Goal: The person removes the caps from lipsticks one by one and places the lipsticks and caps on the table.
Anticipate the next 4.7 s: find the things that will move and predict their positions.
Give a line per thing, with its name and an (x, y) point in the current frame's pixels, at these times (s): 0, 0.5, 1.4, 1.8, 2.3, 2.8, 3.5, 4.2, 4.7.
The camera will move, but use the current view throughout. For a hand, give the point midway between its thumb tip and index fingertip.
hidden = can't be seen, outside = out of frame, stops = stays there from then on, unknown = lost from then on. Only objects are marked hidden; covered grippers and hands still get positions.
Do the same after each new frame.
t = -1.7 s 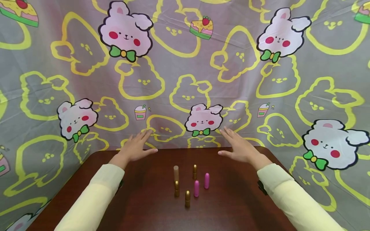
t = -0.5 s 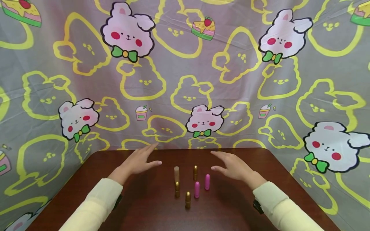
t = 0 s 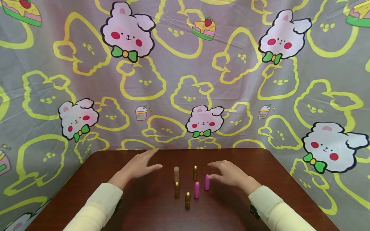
pink lipstick base: (207, 187) (207, 187) (206, 185) (204, 175) (199, 162) (195, 151) (190, 142) (187, 139) (187, 139)
pink lipstick cap: (208, 180) (208, 180) (209, 177) (209, 169) (207, 157) (206, 147) (202, 140) (200, 138) (199, 138)
left hand: (160, 157) (163, 161) (167, 159) (169, 155) (170, 151) (173, 147) (177, 141) (183, 139) (187, 140)
right hand: (208, 172) (206, 179) (207, 182) (206, 173) (204, 160) (203, 149) (199, 141) (198, 138) (197, 139)

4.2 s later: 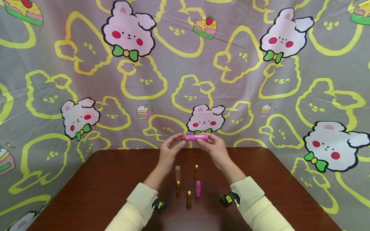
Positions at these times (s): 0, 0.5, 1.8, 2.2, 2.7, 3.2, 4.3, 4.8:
pink lipstick base: (188, 138) (188, 138) (186, 140) (185, 141) (184, 141) (171, 136) (157, 136) (149, 137)
pink lipstick cap: (201, 137) (200, 137) (198, 139) (198, 140) (197, 140) (211, 137) (223, 138) (230, 139)
left hand: (184, 138) (188, 139) (189, 140) (188, 141) (187, 141) (171, 137) (155, 137) (147, 138)
right hand: (199, 138) (198, 138) (196, 140) (196, 141) (195, 141) (207, 137) (218, 138) (225, 139)

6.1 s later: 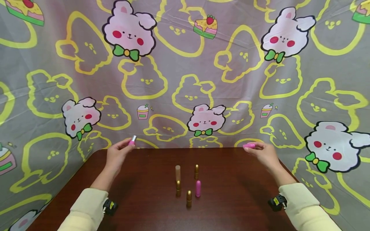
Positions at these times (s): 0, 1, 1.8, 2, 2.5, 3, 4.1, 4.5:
pink lipstick base: (132, 142) (116, 151) (112, 160) (111, 161) (111, 164) (112, 165) (111, 172) (110, 172)
pink lipstick cap: (249, 146) (262, 156) (264, 167) (262, 170) (260, 172) stops
left hand: (132, 142) (116, 151) (111, 161) (110, 162) (109, 164) (110, 166) (109, 172) (109, 173)
right hand: (246, 147) (261, 160) (264, 171) (263, 174) (260, 176) stops

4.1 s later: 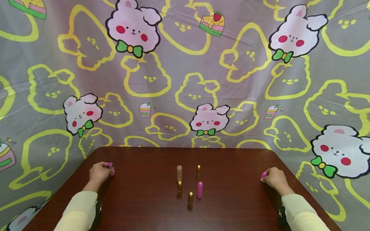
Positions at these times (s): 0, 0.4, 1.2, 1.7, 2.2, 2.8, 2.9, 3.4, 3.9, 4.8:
right hand: (263, 180) (264, 180) (265, 170) (246, 161) (225, 168) (207, 181) (205, 183) (199, 188) (198, 189) (200, 186)

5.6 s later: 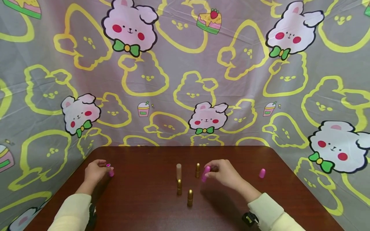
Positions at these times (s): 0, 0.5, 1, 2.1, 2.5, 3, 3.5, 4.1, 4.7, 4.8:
pink lipstick base: (204, 179) (204, 170) (202, 160) (195, 146) (193, 141) (189, 139) (187, 139) (185, 141) stops
pink lipstick cap: (207, 171) (208, 163) (210, 154) (207, 142) (205, 140) (202, 138) (200, 138) (198, 140) stops
left hand: (107, 166) (110, 156) (129, 147) (170, 142) (179, 143) (184, 141) (188, 140) stops
right hand: (205, 173) (206, 165) (208, 155) (206, 142) (204, 139) (201, 138) (199, 138) (197, 140) stops

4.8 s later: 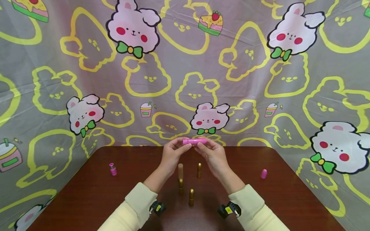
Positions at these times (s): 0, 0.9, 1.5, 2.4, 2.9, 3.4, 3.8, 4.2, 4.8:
pink lipstick base: (186, 142) (174, 140) (164, 140) (148, 141) (139, 142) (127, 145) (120, 148) (112, 151) (104, 154)
pink lipstick cap: (199, 141) (217, 138) (224, 139) (235, 139) (240, 140) (245, 143) (247, 147) (246, 152) (245, 157)
left hand: (190, 142) (172, 141) (162, 141) (147, 141) (139, 141) (128, 144) (120, 146) (114, 148) (106, 153)
right hand: (198, 141) (214, 137) (221, 139) (231, 139) (236, 140) (242, 142) (244, 147) (243, 154) (243, 162)

